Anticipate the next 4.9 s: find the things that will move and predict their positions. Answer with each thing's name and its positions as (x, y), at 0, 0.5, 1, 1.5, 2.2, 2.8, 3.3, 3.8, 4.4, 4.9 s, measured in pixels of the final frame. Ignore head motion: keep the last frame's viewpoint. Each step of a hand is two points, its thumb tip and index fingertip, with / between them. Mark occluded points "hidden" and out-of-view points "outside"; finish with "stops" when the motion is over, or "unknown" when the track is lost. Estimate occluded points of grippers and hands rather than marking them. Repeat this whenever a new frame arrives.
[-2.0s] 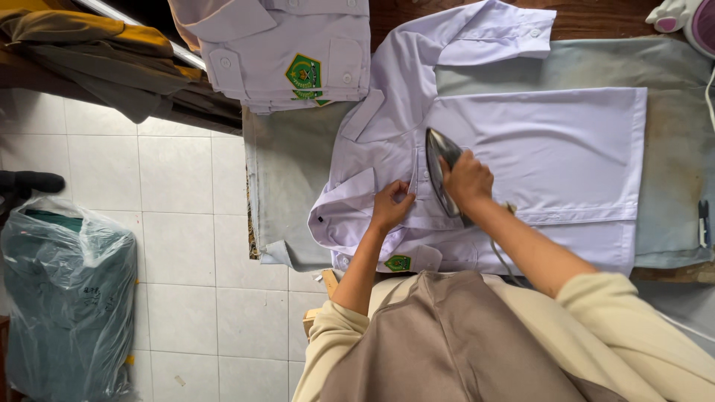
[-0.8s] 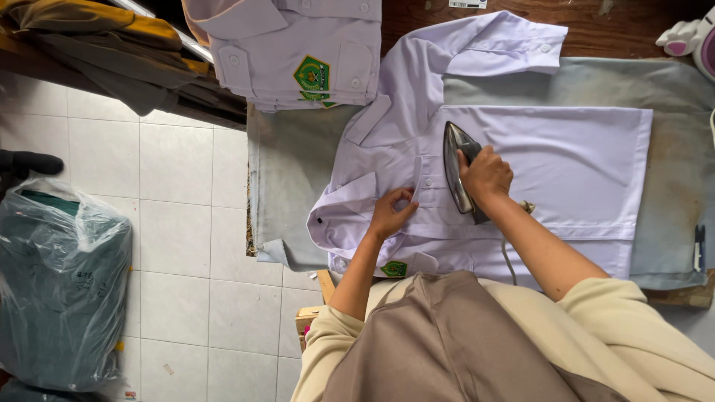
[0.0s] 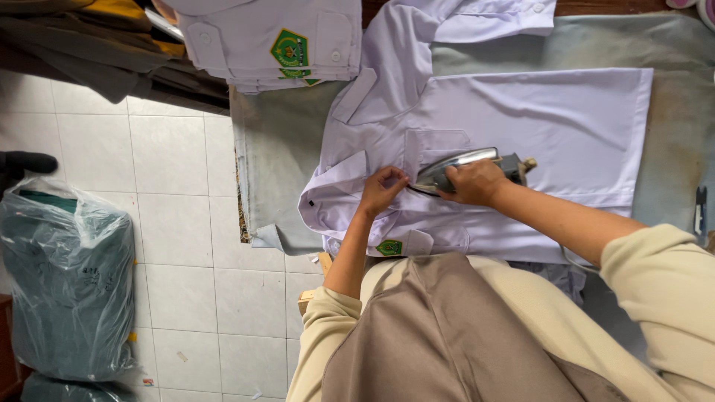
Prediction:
metal clothes iron: (469, 174) (482, 172) (491, 166) (404, 147) (408, 153) (427, 148) (407, 144) (386, 133) (368, 136) (348, 134)
pale lavender long-sleeved shirt: (478, 145) (477, 147) (466, 151) (462, 143) (461, 144) (468, 139) (461, 137) (461, 140) (456, 137) (450, 137)
left hand: (409, 180)/(403, 180) (410, 181)/(406, 179) (329, 197)/(334, 205) (324, 188)/(323, 192) (315, 137)/(317, 140) (326, 119)/(327, 125) (314, 106)/(311, 109) (316, 191)/(308, 185) (311, 196)/(309, 195) (311, 192)/(307, 187)
right hand: (442, 195)/(457, 178) (452, 190)/(472, 175) (464, 168)/(492, 164) (376, 160)/(401, 144) (383, 159)/(409, 148) (403, 159)/(428, 150) (380, 151)/(406, 143) (362, 139)/(388, 132) (344, 146)/(367, 135) (327, 144)/(348, 133)

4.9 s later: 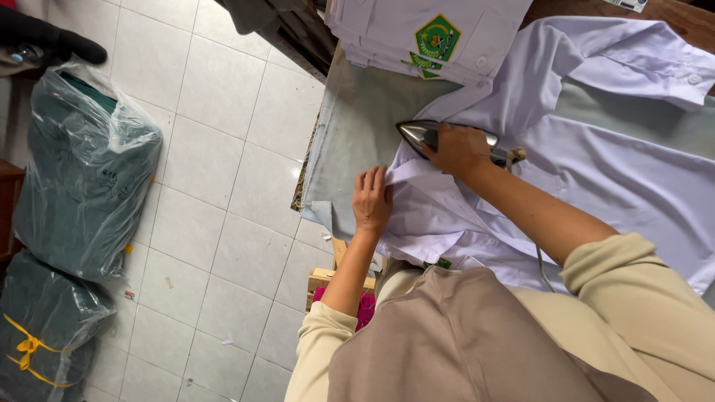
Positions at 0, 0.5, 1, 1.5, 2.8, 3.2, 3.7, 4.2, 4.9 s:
metal clothes iron: (449, 143) (437, 141) (432, 142) (450, 145) (472, 198) (475, 204) (490, 163) (534, 224) (619, 242)
pale lavender long-sleeved shirt: (561, 184) (562, 181) (567, 179) (569, 179) (565, 186) (568, 183) (562, 188) (567, 189) (568, 198)
left hand: (386, 186)/(384, 180) (389, 188)/(386, 192) (384, 186)/(378, 197) (387, 186)/(379, 198) (381, 183)/(377, 191) stops
right hand: (424, 146)/(448, 141) (412, 148)/(434, 136) (405, 147)/(428, 137) (423, 137)/(449, 137) (440, 214)/(458, 202) (439, 219)/(459, 210) (462, 165)/(489, 163) (500, 234)/(522, 224) (580, 233)/(612, 236)

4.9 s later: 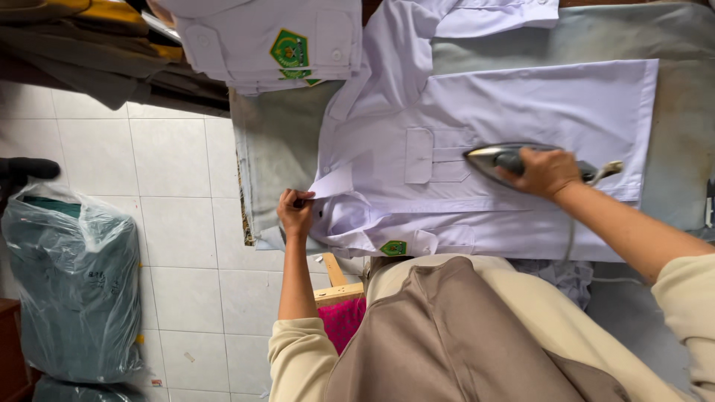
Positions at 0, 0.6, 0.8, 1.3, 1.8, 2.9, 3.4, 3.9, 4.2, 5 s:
metal clothes iron: (525, 166) (556, 133) (589, 148) (614, 157) hidden (644, 147) stops
left hand: (310, 198)/(311, 196) (440, 165)/(424, 148) (441, 166)/(425, 148) (429, 168)/(426, 157) (417, 160)/(414, 154) (415, 158)/(414, 155) (415, 155)/(414, 151) (422, 158)/(418, 154) (420, 159)/(418, 151) (428, 157)/(422, 151)
right hand: (497, 171)/(526, 163) (541, 143)/(560, 128) (568, 150)/(595, 142) (602, 150)/(635, 145) unknown

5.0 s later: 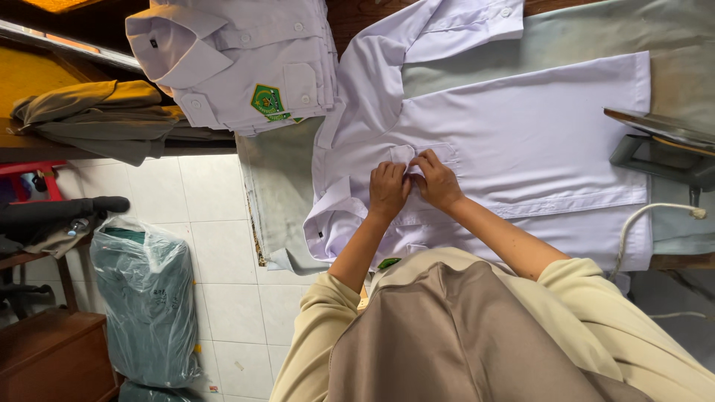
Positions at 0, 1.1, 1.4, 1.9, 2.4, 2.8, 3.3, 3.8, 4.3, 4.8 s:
left hand: (411, 176)/(404, 171) (407, 181)/(402, 182) (406, 179)/(399, 181) (407, 183)/(400, 180) (400, 173)/(398, 175) (403, 176)/(400, 170) (406, 184)/(397, 173) (405, 181)/(400, 176) (407, 195)/(404, 178) (407, 194)/(407, 183)

